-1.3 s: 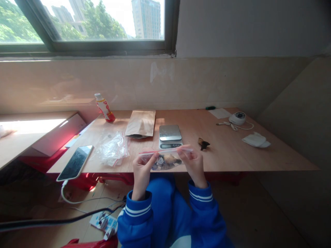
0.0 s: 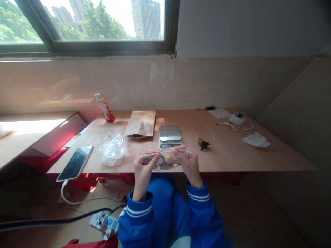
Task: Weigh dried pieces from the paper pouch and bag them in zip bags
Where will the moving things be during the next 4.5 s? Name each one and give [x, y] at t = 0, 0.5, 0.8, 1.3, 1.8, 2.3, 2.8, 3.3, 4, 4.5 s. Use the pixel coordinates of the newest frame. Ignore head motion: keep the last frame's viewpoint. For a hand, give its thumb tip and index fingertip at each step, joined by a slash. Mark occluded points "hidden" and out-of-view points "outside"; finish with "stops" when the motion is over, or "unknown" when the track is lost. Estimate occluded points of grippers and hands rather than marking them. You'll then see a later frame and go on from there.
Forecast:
clear zip bag with red seal: [165, 160] [165, 161] [165, 161] [165, 160] [167, 157] [168, 156] [179, 146] [190, 139] [200, 133] [200, 133]
dark brown dried slice: [205, 144] [205, 144] [205, 144] [205, 144] [205, 144] [205, 144] [205, 144] [205, 144] [178, 131] [169, 130]
tan and brown dried slice: [203, 147] [203, 147] [203, 147] [203, 147] [203, 147] [203, 147] [203, 147] [203, 147] [203, 147] [194, 140]
left hand: [159, 154]/[159, 154] [163, 155]/[163, 152] [162, 154]/[162, 153] [161, 152]/[162, 152] [159, 153]/[160, 150] [150, 146]/[155, 148] [151, 140]/[159, 140] [146, 155]/[150, 157] [146, 156]/[152, 159] [141, 149]/[144, 147]
right hand: [172, 151]/[171, 151] [168, 152]/[167, 153] [167, 152]/[167, 152] [164, 151]/[164, 151] [184, 144]/[169, 147] [186, 144]/[169, 145] [188, 146]/[188, 142] unknown

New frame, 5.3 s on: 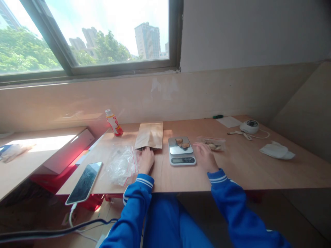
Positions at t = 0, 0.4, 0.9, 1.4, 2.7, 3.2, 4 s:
pale round dried piece: hidden hidden [151, 152] [175, 147] stops
left hand: [151, 150]/[153, 151] [154, 148]/[153, 148] [151, 154]/[150, 154] [175, 150]/[173, 146] [155, 149]/[156, 146] [152, 149]/[150, 152] unknown
right hand: [198, 148]/[193, 146] [204, 151]/[201, 151] stops

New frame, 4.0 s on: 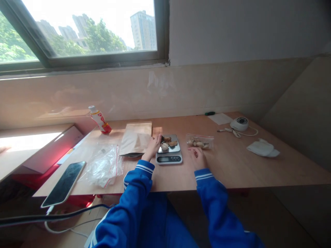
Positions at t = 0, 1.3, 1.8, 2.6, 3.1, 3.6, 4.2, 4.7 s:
clear zip bag with red seal: hidden hidden hidden [108, 168] [126, 153] [134, 151] [140, 156] [140, 158]
tan and brown dried slice: [172, 144] [172, 144] [172, 144] [172, 144] [172, 144] [172, 144] [170, 137] hidden
right hand: [192, 149]/[188, 150] [191, 150]/[188, 151] [191, 150]/[188, 151] [190, 150]/[187, 151] [161, 160]/[158, 158] [170, 149]/[166, 150] [171, 138]/[172, 139] [161, 147]/[160, 143]

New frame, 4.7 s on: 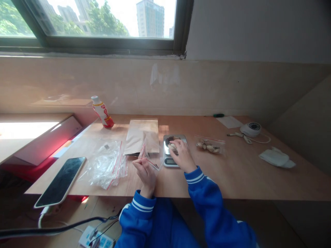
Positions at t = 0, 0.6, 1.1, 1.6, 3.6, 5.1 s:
clear zip bag with red seal: [148, 158] [150, 162] [150, 160] hidden [161, 187] [174, 192]
pale round dried piece: [172, 147] [151, 155] [154, 161] hidden [159, 198] [165, 193]
blackish dried piece: [169, 141] [168, 141] [168, 142] [170, 133] hidden hidden
right hand: [171, 148]/[170, 143] [159, 147]/[158, 137] [166, 144]/[164, 140] [170, 127]/[168, 127] [189, 159]/[185, 159] [201, 170]/[194, 169]

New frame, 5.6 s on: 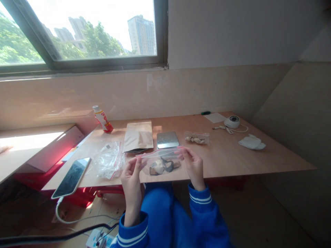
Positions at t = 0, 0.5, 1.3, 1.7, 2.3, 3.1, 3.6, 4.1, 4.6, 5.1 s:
left hand: [141, 158]/[141, 157] [146, 158]/[146, 157] [146, 158]/[147, 160] [145, 158]/[145, 159] [151, 160]/[151, 159] [151, 162]/[149, 159] [152, 162]/[151, 161] [153, 162]/[151, 163] [154, 163]/[153, 162] [154, 163]/[153, 162]
right hand: [183, 149]/[178, 149] [186, 149]/[182, 151] [180, 150]/[177, 150] [180, 151]/[178, 153] [175, 152]/[173, 151] [175, 152]/[173, 151] [172, 155]/[171, 155] [174, 155]/[172, 156] [171, 156]/[170, 155] [172, 157]/[172, 158]

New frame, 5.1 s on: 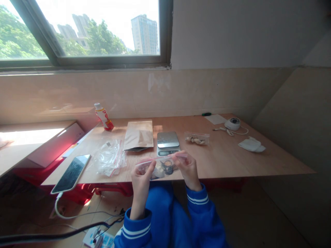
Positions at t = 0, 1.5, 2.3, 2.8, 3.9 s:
left hand: [155, 161]/[153, 160] [161, 162]/[161, 159] [161, 162]/[161, 161] [158, 160]/[159, 160] [145, 149]/[155, 155]
right hand: [172, 157]/[172, 157] [165, 159]/[164, 160] [163, 161]/[163, 160] [162, 158]/[160, 160] [172, 169]/[165, 161]

